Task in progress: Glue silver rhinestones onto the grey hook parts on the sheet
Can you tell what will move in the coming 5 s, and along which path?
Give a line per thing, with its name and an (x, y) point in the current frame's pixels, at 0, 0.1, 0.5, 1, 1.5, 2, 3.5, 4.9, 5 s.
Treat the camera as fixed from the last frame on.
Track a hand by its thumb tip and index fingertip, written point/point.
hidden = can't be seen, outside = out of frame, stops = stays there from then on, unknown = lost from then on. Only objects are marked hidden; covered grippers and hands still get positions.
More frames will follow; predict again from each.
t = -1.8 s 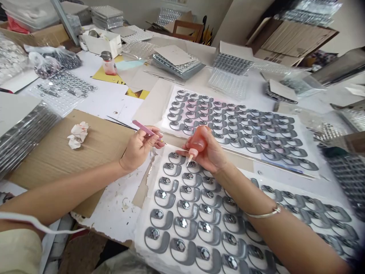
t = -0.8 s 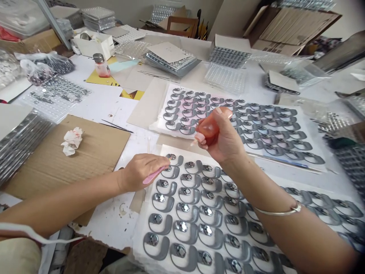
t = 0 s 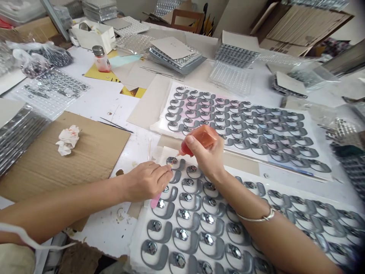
red squeeze glue bottle: (199, 140) (197, 142) (195, 143) (222, 125) (229, 127) (206, 128) (189, 141) stops
pink pointed applicator stick: (160, 189) (160, 189) (160, 188) (152, 176) (150, 172) (154, 185) (158, 187) stops
left hand: (170, 175)/(172, 173) (170, 175)/(172, 173) (168, 175)/(171, 173) (165, 169)/(170, 167) (164, 167)/(167, 165) (162, 174)/(171, 174) (168, 174)/(170, 176) stops
right hand: (185, 135)/(189, 144) (182, 137)/(187, 146) (182, 138)/(186, 146) (221, 110)/(215, 124) (227, 105)/(222, 123) (202, 114)/(202, 127) (174, 137)/(180, 145) (177, 134)/(181, 143) (177, 134)/(182, 143)

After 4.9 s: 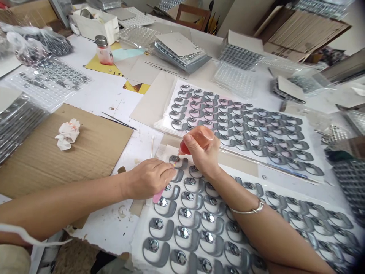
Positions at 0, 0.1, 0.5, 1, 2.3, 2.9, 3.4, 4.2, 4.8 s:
red squeeze glue bottle: (196, 140) (197, 140) (198, 140) (199, 140) (206, 145) (205, 146) (206, 149) (206, 157) (207, 158)
pink pointed applicator stick: (162, 186) (162, 186) (162, 187) (162, 186) (161, 186) (162, 187) (160, 182) (156, 160) (155, 155)
left hand: (172, 173)/(173, 175) (173, 174)/(174, 175) (173, 174)/(176, 174) (173, 174)/(177, 174) (172, 174)/(177, 174) (171, 174)/(177, 173) (167, 170)/(177, 172) (170, 161)/(172, 161) (170, 158)/(169, 159)
right hand: (184, 133)/(187, 142) (184, 133)/(188, 142) (185, 133)/(189, 143) (191, 131)/(193, 141) (198, 137)/(199, 143) (196, 138)/(196, 146) (192, 145)/(195, 151) (190, 152)/(195, 154) (190, 154)/(195, 156)

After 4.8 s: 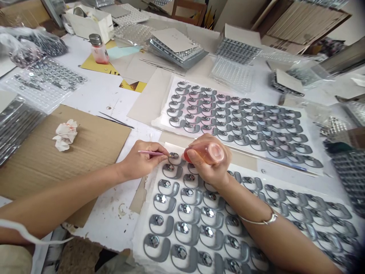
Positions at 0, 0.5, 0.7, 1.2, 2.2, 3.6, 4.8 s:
red squeeze glue bottle: (204, 154) (205, 153) (204, 154) (203, 153) (231, 128) (192, 154) (191, 153)
pink pointed applicator stick: (153, 153) (150, 146) (150, 147) (150, 145) (142, 144) (155, 206) (155, 207)
left hand: (168, 155)/(168, 156) (167, 152)/(166, 152) (168, 151)/(166, 152) (168, 150)/(166, 150) (163, 151)/(161, 151) (165, 188)/(167, 186) (165, 189)/(167, 186)
right hand: (187, 150)/(192, 152) (189, 149)/(191, 154) (190, 149)/(191, 153) (189, 149)/(191, 151) (242, 105)/(235, 120) (181, 147)/(184, 156) (178, 148)/(182, 156)

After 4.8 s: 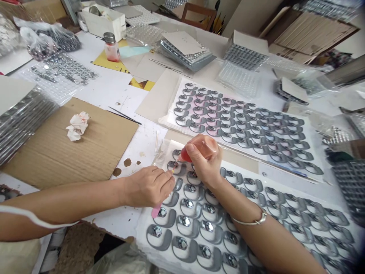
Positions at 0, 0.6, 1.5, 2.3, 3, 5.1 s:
red squeeze glue bottle: (198, 149) (202, 150) (199, 152) (202, 156) (201, 158) (243, 143)
pink pointed applicator stick: (160, 199) (160, 199) (160, 199) (157, 191) (155, 184) (145, 161)
left hand: (171, 183)/(173, 181) (171, 182)/(174, 180) (171, 180)/(173, 180) (168, 180)/(175, 179) (166, 174)/(173, 177) (162, 166)/(161, 164)
right hand: (186, 143)/(188, 152) (191, 144)/(191, 152) (188, 146)/(190, 153) (187, 151)/(191, 156) (186, 154)/(189, 159) (252, 125)/(237, 132)

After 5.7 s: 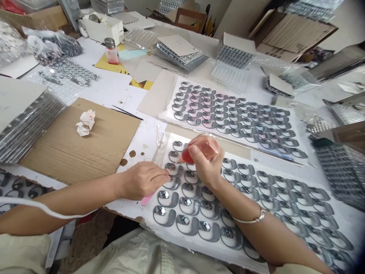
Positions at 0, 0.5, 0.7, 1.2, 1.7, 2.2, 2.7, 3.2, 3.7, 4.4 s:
red squeeze glue bottle: (198, 151) (193, 155) (192, 155) (193, 155) (196, 152) (193, 153) (197, 153) (196, 153) (196, 154) (198, 158)
pink pointed applicator stick: (153, 190) (154, 198) (154, 198) (154, 198) (153, 197) (153, 197) (153, 196) (153, 196) (153, 196) (150, 191)
right hand: (189, 145)/(190, 152) (182, 150)/(183, 159) (180, 151)/(182, 160) (180, 151)/(183, 160) (187, 147)/(187, 153) (182, 148)/(184, 156) (188, 147)/(188, 153) (185, 148)/(186, 155) (184, 150)/(187, 158) (184, 153)/(188, 157)

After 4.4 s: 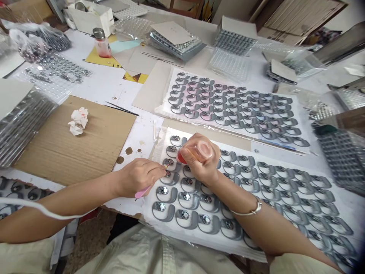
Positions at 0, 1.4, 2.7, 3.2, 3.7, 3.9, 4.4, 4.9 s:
red squeeze glue bottle: (196, 152) (192, 156) (206, 162) (190, 164) (188, 164) (188, 164) (189, 164) (193, 164)
pink pointed applicator stick: (147, 188) (145, 158) (145, 208) (149, 217) stops
left hand: (160, 174)/(167, 175) (160, 162)/(161, 162) (155, 195)/(165, 192) (161, 200)/(164, 195) (160, 199)/(163, 194) stops
right hand: (181, 148)/(185, 152) (176, 153)/(180, 155) (198, 155)/(196, 160) (178, 158)/(181, 163) (177, 158)/(179, 164) (176, 159)/(179, 165) (177, 157)/(180, 164) (182, 157)/(183, 163)

